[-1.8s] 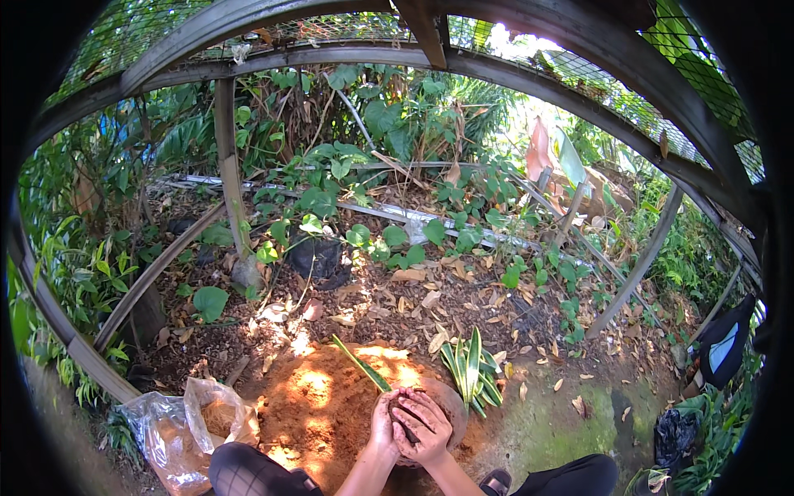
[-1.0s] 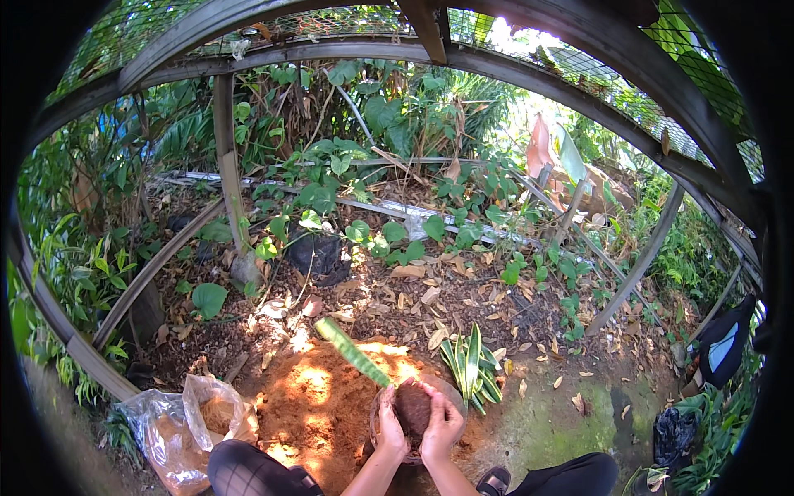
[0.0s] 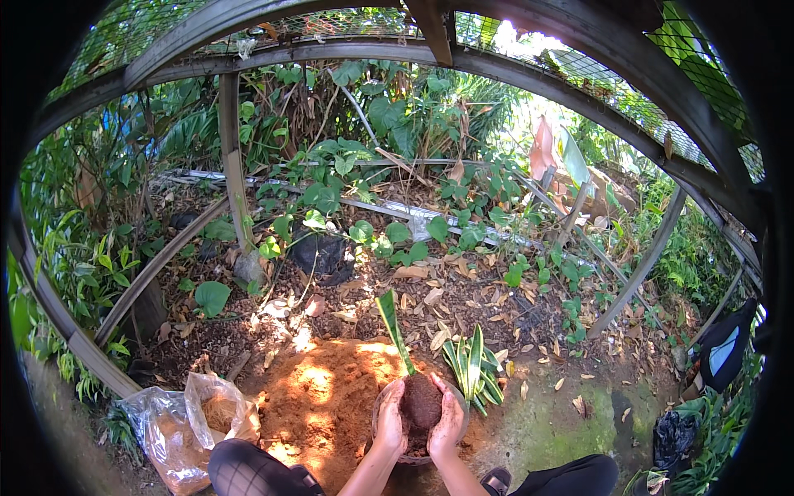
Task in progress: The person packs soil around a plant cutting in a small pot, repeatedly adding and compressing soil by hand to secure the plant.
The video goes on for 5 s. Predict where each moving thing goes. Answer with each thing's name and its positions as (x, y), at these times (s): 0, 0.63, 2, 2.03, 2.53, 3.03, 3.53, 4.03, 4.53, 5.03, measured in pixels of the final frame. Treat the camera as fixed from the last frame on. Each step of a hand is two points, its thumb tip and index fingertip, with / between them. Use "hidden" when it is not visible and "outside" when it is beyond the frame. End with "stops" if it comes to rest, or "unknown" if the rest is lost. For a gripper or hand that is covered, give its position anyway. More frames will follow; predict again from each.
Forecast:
soil ball with snake plant leaf cutting: (419, 399) (406, 406) (416, 406) (415, 406) (412, 407) (412, 403) (415, 401) (408, 401) (406, 409) (405, 411)
right hand: (444, 397)/(427, 384) (415, 421)/(409, 393) (423, 410)/(422, 393) (419, 411)/(420, 394) (432, 396)/(423, 388) (428, 400)/(420, 388) (435, 395)/(425, 386) (407, 407)/(411, 385) (404, 413)/(404, 398) (426, 404)/(414, 393)

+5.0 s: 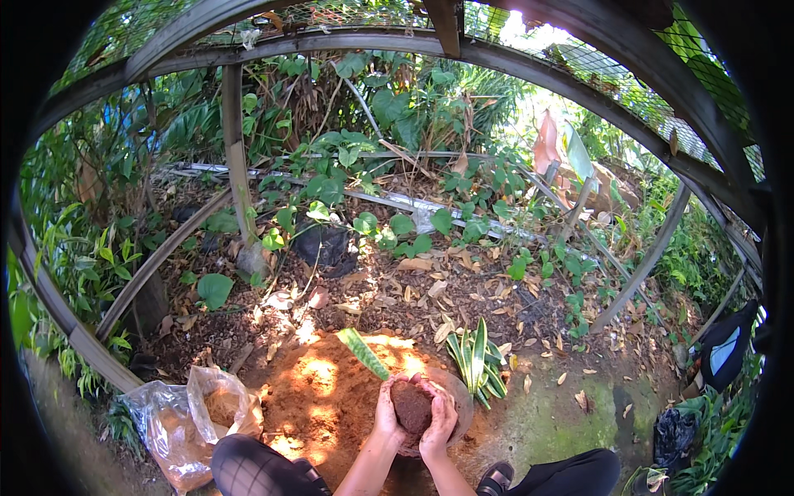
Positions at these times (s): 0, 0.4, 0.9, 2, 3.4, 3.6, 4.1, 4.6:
soil ball with snake plant leaf cutting: (411, 404) (405, 403) (405, 399) (417, 403) (413, 398) (427, 397) (415, 400) (426, 399)
left hand: (391, 377)/(411, 374) (391, 383)/(407, 376) (388, 382)/(400, 377) (408, 385)/(415, 381) (396, 384)/(410, 376) (396, 381)/(409, 374) (401, 385)/(410, 377) (396, 381)/(411, 376)
right hand: (432, 397)/(420, 386) (413, 399)/(410, 392) (411, 401)/(411, 388) (432, 394)/(424, 385) (427, 395)/(423, 384) (451, 392)/(433, 385) (437, 395)/(422, 382) (458, 388)/(438, 384)

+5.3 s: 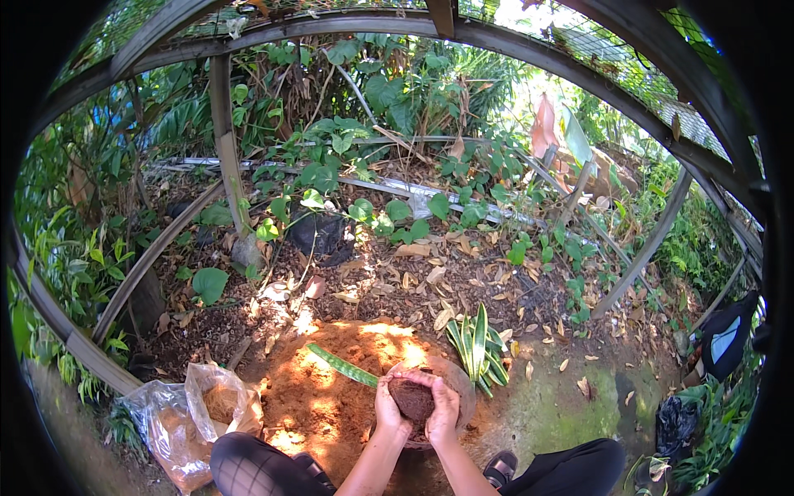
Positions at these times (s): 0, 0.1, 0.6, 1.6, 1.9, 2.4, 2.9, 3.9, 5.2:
right hand: (441, 380)/(419, 378) (444, 377)/(421, 373) (440, 380)/(422, 375) (415, 388)/(405, 382) (439, 381)/(420, 373) (424, 380)/(408, 371) (402, 396)/(406, 371) (394, 421)/(395, 388) (400, 391)/(398, 383)

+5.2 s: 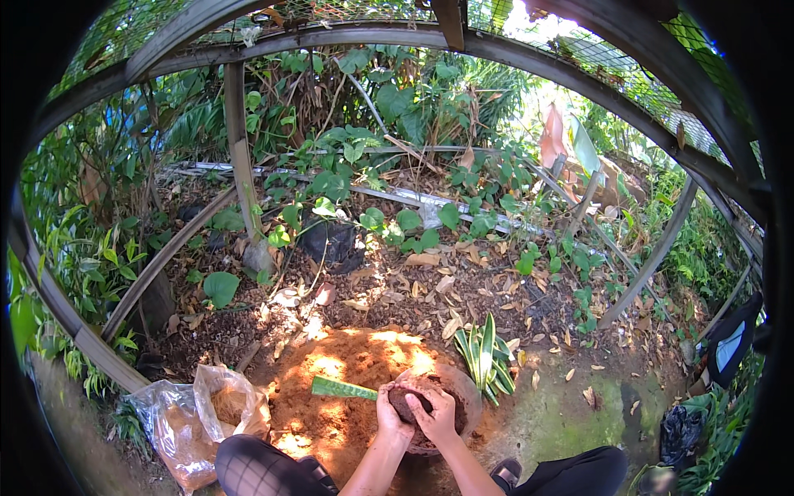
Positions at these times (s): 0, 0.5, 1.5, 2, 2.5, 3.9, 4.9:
soil ball with snake plant leaf cutting: (407, 402) (407, 402) (407, 397) (416, 398) (421, 401) (409, 402) (431, 392)
left hand: (391, 384)/(407, 376) (392, 386)/(410, 373) (393, 378)/(412, 373) (405, 375)/(416, 372) (405, 382)/(420, 373) (398, 381)/(416, 371) (414, 373)/(422, 371)
right hand: (408, 396)/(406, 388) (398, 406)/(400, 396) (415, 392)/(410, 383) (431, 379)/(423, 366) (439, 380)/(430, 378) (403, 404)/(403, 395) (448, 381)/(432, 373)

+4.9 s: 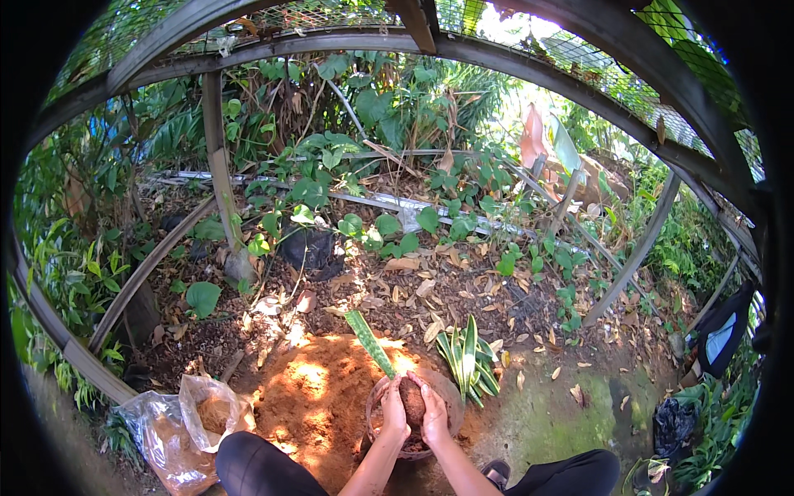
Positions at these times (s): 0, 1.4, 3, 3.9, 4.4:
soil ball with snake plant leaf cutting: (411, 397) (414, 401) (405, 399) (380, 403) (372, 408)
left hand: (394, 379)/(401, 375) (389, 385)/(400, 380) (397, 387)/(405, 382) (361, 392)/(382, 390) (353, 397)/(373, 394)
right hand: (427, 385)/(411, 377) (433, 378)/(434, 381) (408, 394)/(411, 379) (433, 379)/(415, 381) (391, 421)/(396, 404)

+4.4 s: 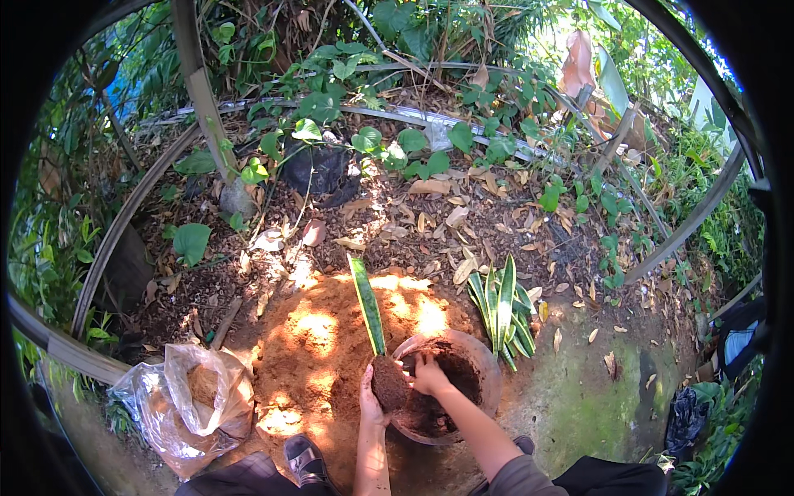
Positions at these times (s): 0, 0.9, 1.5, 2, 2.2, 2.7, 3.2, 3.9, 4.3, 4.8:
right hand: (411, 380)/(417, 360) (416, 429)/(392, 428) (400, 426)/(376, 420) (389, 394)/(383, 381) (411, 431)/(405, 433) (416, 392)/(404, 388) (449, 381)/(437, 380) (431, 404)/(431, 398) (465, 361)/(463, 357) (492, 335)/(496, 329)

